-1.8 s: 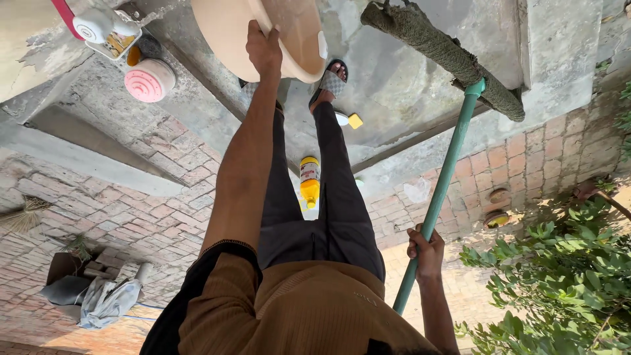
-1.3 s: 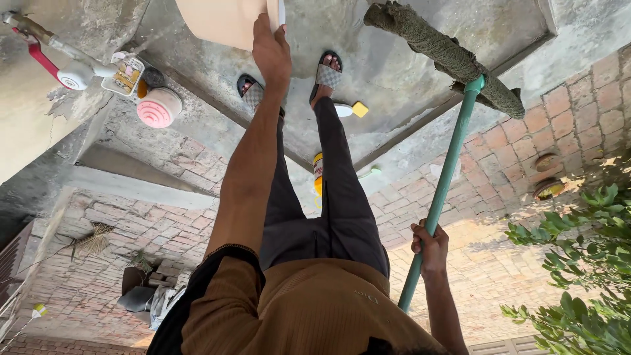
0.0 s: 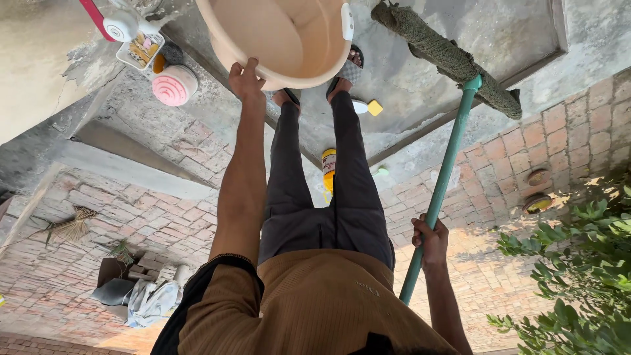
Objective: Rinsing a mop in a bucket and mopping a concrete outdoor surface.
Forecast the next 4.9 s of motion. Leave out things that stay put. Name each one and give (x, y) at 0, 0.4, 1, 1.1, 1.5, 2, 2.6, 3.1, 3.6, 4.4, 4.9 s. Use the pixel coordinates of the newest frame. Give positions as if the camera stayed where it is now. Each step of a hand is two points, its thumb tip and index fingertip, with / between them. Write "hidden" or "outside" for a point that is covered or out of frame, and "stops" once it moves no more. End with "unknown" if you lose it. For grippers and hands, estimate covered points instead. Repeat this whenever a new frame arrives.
beige plastic bucket: (276, 35) (44, 87) outside outside outside (10, 24) outside outside outside (81, 14) (61, 151)
mop with green handle and dark cloth head: (463, 111) (441, 86) (414, 68) (415, 66) (422, 69) (440, 75) (464, 109) (460, 114) (458, 112) (427, 78) (357, 68)
left hand: (256, 59)/(251, 62) (227, 90)/(228, 94) (224, 117)/(231, 119) (223, 119)/(231, 120) (231, 115)/(233, 119) (266, 17)/(261, 28) outside outside outside (218, 51)/(207, 51) (226, 82)/(225, 83)
right hand: (414, 221)/(420, 222) (411, 211)/(417, 211) (404, 201)/(410, 202) (405, 200)/(411, 202) (408, 201)/(413, 202) (408, 207)/(414, 210) (407, 218)/(413, 220) (407, 219)/(410, 219) (406, 219)/(410, 220) (402, 211)/(408, 214) (380, 208)/(387, 210)

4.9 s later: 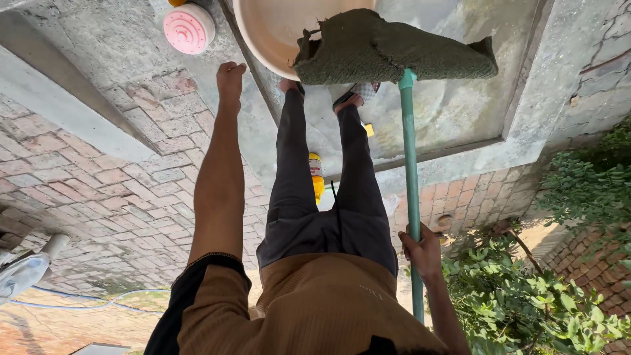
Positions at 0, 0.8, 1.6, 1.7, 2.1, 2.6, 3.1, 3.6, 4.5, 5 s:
mop with green handle and dark cloth head: (407, 106) (353, 93) (334, 70) (335, 70) (333, 52) (329, 35) (297, 39) (284, 49) (295, 52) (347, 54)
left hand: (244, 65)/(238, 65) (262, 156)/(259, 155) (271, 162)/(267, 158) (271, 161)/(267, 157) (264, 151)/(260, 148) (268, 157)/(264, 152) (268, 153)/(266, 147) (268, 152)/(265, 146) (265, 150)/(261, 144) (262, 149)/(259, 142)
right hand: (401, 234)/(405, 236) (396, 212)/(402, 213) (365, 147)/(371, 144) (367, 151)/(373, 152) (371, 133)/(381, 136) (356, 115)/(364, 123) (344, 120)/(356, 122) (332, 132)/(343, 130) (342, 146)/(353, 149) (367, 140)/(368, 149)

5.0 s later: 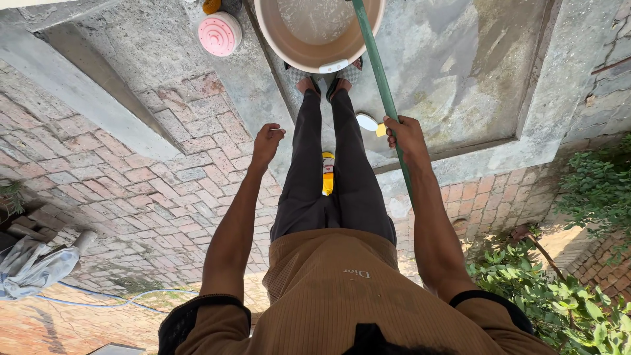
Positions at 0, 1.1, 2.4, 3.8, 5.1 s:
mop with green handle and dark cloth head: (368, 35) (385, 43) (359, 48) (339, 50) (362, 50)
right hand: (384, 118)/(384, 128) (406, 138)/(409, 142) (381, 145)/(385, 146) (364, 139)/(373, 124) (380, 132)/(391, 130)

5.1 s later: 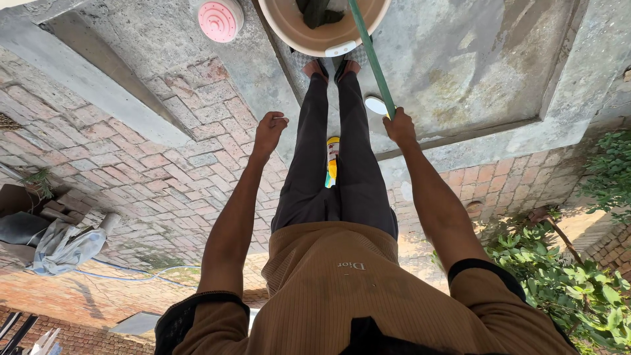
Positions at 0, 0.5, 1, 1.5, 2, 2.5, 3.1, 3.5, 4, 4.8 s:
mop with green handle and dark cloth head: (363, 32) (350, 28) (328, 33) (337, 38) (336, 37) (335, 40) (336, 41) (338, 40) (357, 39) (374, 42)
right hand: (384, 118)/(396, 116) (387, 126)/(397, 131) (384, 165)/(391, 170) (390, 126)/(398, 121) (392, 120)/(403, 128) (382, 122)/(393, 131) (381, 117)/(392, 123) (380, 119)/(392, 120) (391, 109)/(400, 121) (402, 107)/(413, 116)

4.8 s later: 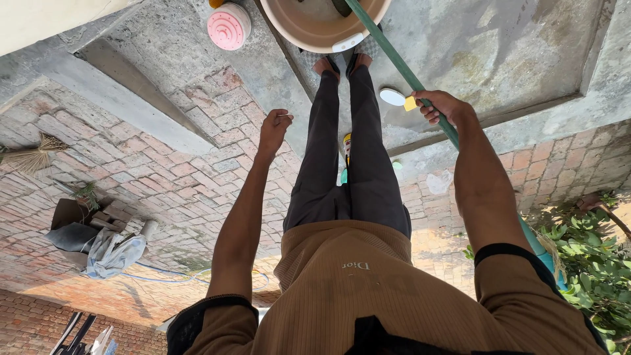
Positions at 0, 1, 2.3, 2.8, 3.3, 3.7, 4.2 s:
mop with green handle and dark cloth head: (376, 32) (376, 37) (331, 37) (332, 34) (327, 26) stops
left hand: (289, 119)/(287, 113) (292, 119)/(291, 112) (283, 99)/(279, 93) unknown
right hand: (411, 95)/(423, 104) (411, 95)/(417, 101) (375, 140)/(383, 141) (378, 140)/(384, 137) (383, 106)/(392, 108) (383, 99)/(388, 106) (379, 100)/(389, 111)

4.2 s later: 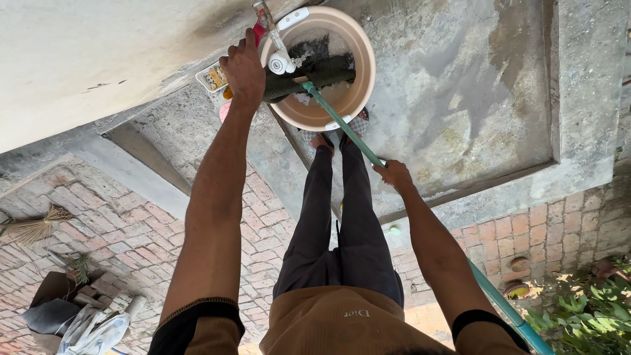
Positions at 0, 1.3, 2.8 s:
mop with green handle and dark cloth head: (327, 106) (344, 124) (348, 108)
red tap lever: (257, 34) (248, 22) hidden
left hand: (254, 62)/(246, 33) (285, 215)/(284, 215) (292, 222)/(299, 220)
right hand: (373, 168)/(383, 177) (397, 233)/(401, 229) (424, 228)/(432, 226)

